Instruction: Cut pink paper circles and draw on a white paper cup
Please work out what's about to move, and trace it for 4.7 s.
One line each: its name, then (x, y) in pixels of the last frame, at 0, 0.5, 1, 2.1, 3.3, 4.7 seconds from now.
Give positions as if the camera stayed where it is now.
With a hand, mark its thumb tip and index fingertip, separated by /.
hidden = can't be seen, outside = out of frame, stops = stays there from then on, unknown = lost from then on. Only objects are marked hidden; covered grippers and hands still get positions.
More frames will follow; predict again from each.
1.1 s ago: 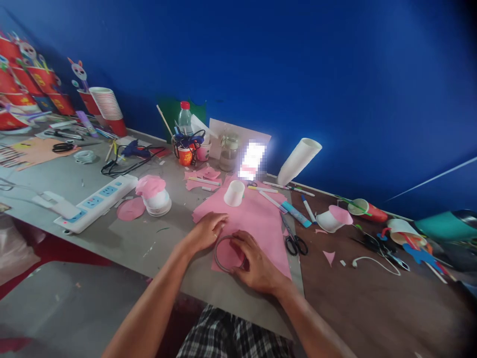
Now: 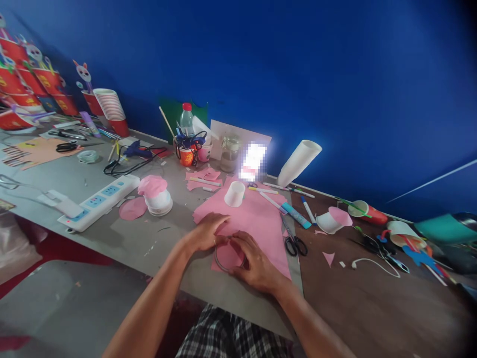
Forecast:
thin circular ring template: (230, 255) (245, 256) (246, 259) (259, 267) (258, 264) (255, 263)
black-handled scissors: (293, 241) (293, 241) (293, 241) (296, 239) (338, 267) (371, 287)
left hand: (230, 239)/(234, 219) (233, 247)/(242, 229) (226, 268)/(235, 236) (225, 258)/(239, 246) stops
right hand: (229, 271)/(229, 241) (228, 269)/(228, 238) (224, 270)/(230, 244) (297, 235)/(291, 232) (315, 265)/(302, 257) (280, 204)/(277, 204)

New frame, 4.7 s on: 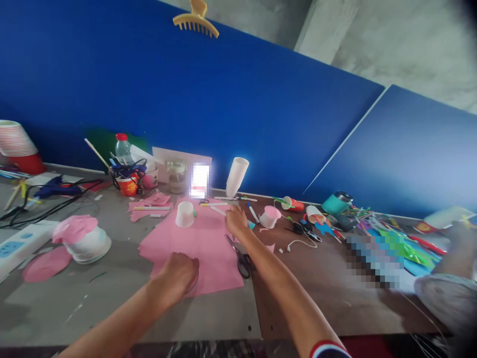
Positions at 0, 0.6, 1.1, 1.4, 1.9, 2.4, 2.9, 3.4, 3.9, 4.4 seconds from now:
white marker pen: (219, 211) (221, 225) (204, 249) (197, 250) (171, 245) (128, 229) (188, 262) (195, 280) (189, 276) (197, 267)
small blue marker cap: hidden hidden hidden hidden hidden (187, 268) (214, 235) (209, 241) (215, 234) hidden
left hand: (178, 283)/(190, 271) (174, 288)/(192, 266) (175, 295)/(193, 262) (188, 276)/(193, 252) (183, 243)/(186, 249) (149, 216)/(151, 236) (194, 257)/(200, 277) (199, 270)/(209, 295) (194, 264)/(201, 284) (206, 255)/(215, 273)
right hand: (228, 216)/(226, 216) (228, 231)/(226, 234) (214, 255)/(215, 256) (210, 257)/(210, 259) (184, 259)/(190, 276) (188, 271)/(171, 284) (214, 234)/(210, 232) (212, 241)/(202, 243) (218, 236)/(210, 235) (196, 248)/(196, 266)

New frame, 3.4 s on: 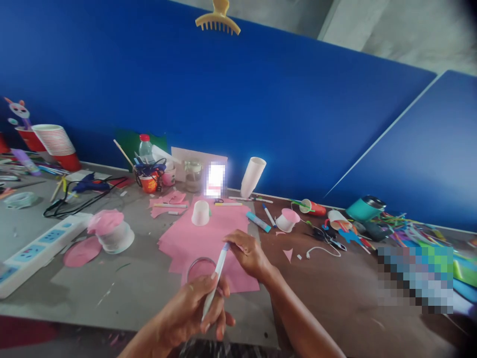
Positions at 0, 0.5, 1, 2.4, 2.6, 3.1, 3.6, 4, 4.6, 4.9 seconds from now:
thin circular ring template: (201, 273) (201, 273) hidden (188, 277) stops
white marker pen: (215, 280) (209, 276) (217, 267) (214, 263) stops
small blue marker cap: (226, 242) (232, 235) hidden (238, 240) stops
left hand: (218, 270)/(228, 297) (212, 264)/(219, 284) (224, 255)/(233, 274) (182, 263)/(195, 254) (182, 264)/(196, 252) (182, 264)/(196, 253) (183, 264)/(196, 252) (182, 264)/(197, 252) (184, 264)/(197, 254) (184, 264)/(196, 250)
right hand: (229, 242)/(219, 243) (234, 236)/(226, 235) (214, 247)/(214, 265) (200, 293)/(201, 263) (199, 292)/(201, 260) (198, 294)/(200, 261) (195, 296)/(198, 261) (197, 296)/(198, 264) (203, 291)/(199, 262) (203, 291)/(199, 261)

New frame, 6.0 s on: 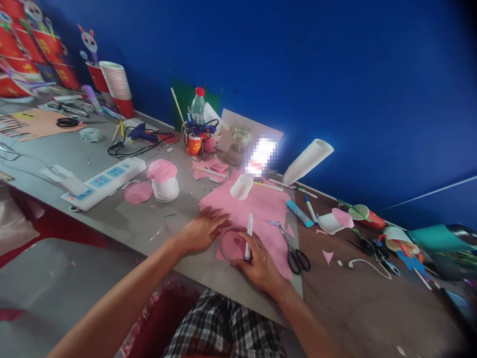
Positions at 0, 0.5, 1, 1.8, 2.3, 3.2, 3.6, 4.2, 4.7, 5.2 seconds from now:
thin circular ring template: (233, 246) (234, 246) (237, 248) (239, 248) (238, 244) (239, 245) (238, 245) (238, 247) (242, 252) (243, 253)
white marker pen: (249, 236) (249, 236) (250, 234) (267, 238) (283, 236) (266, 233) (272, 265) (232, 300) (228, 295) (273, 291)
left hand: (222, 228)/(231, 221) (220, 228)/(233, 214) (236, 260)/(246, 232) (232, 254)/(249, 228) (230, 255)/(239, 241) (230, 253)/(241, 240) (230, 254)/(242, 240) (231, 255)/(241, 241) (236, 251)/(244, 245) (236, 253)/(245, 246)
right hand: (233, 260)/(235, 234) (233, 260)/(235, 235) (231, 258)/(235, 231) (251, 245)/(256, 227) (289, 228)/(273, 229) (264, 229)/(260, 234) (270, 260)/(262, 264) (230, 302)/(222, 293) (224, 281)/(217, 272) (269, 288)/(259, 281)

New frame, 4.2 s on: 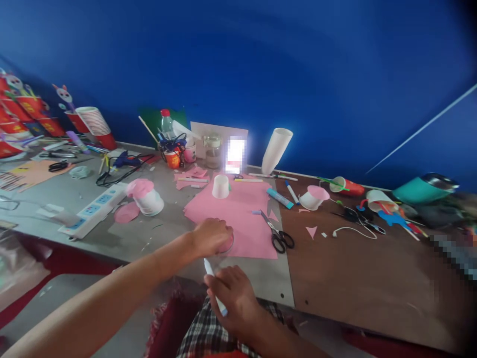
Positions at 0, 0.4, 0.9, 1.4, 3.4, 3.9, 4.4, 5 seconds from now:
thin circular ring template: (223, 242) (227, 246) (227, 246) hidden hidden (219, 231) (204, 213) (182, 215)
white marker pen: (215, 286) (213, 284) (252, 271) (248, 201) (241, 206) (258, 214) (249, 223) (241, 230)
left hand: (216, 250)/(225, 236) (222, 246)/(230, 239) (222, 247)/(230, 240) (216, 259)/(227, 251) unknown
right hand: (214, 289)/(205, 282) (209, 273)/(202, 266) (248, 270)/(239, 266) (243, 200)/(244, 205) (235, 200)/(238, 211) (250, 213)/(249, 208) (244, 226)/(239, 218) (238, 237)/(229, 225)

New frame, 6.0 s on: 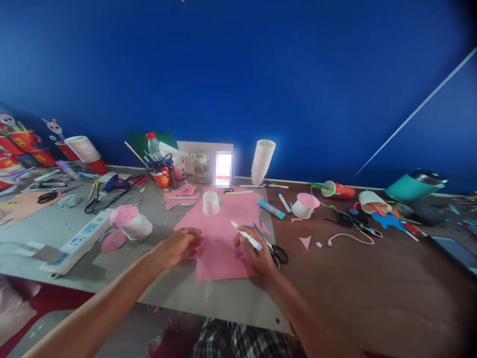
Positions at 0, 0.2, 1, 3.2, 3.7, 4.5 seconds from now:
white marker pen: (247, 236) (228, 247) (237, 235) (247, 227) (249, 227) (252, 225)
large pink paper sheet: (224, 235) (223, 235) (222, 231) (185, 208) (188, 213) (183, 211)
left hand: (203, 233)/(203, 233) (202, 233)/(202, 231) (208, 226)/(210, 229) (182, 217)/(183, 213) (215, 235)/(216, 237) (237, 202)/(236, 200)
right hand: (237, 239)/(230, 232) (227, 254)/(218, 243) (242, 249)/(231, 230) (243, 236)/(240, 218) (244, 236)/(242, 219) (246, 232)/(244, 216)

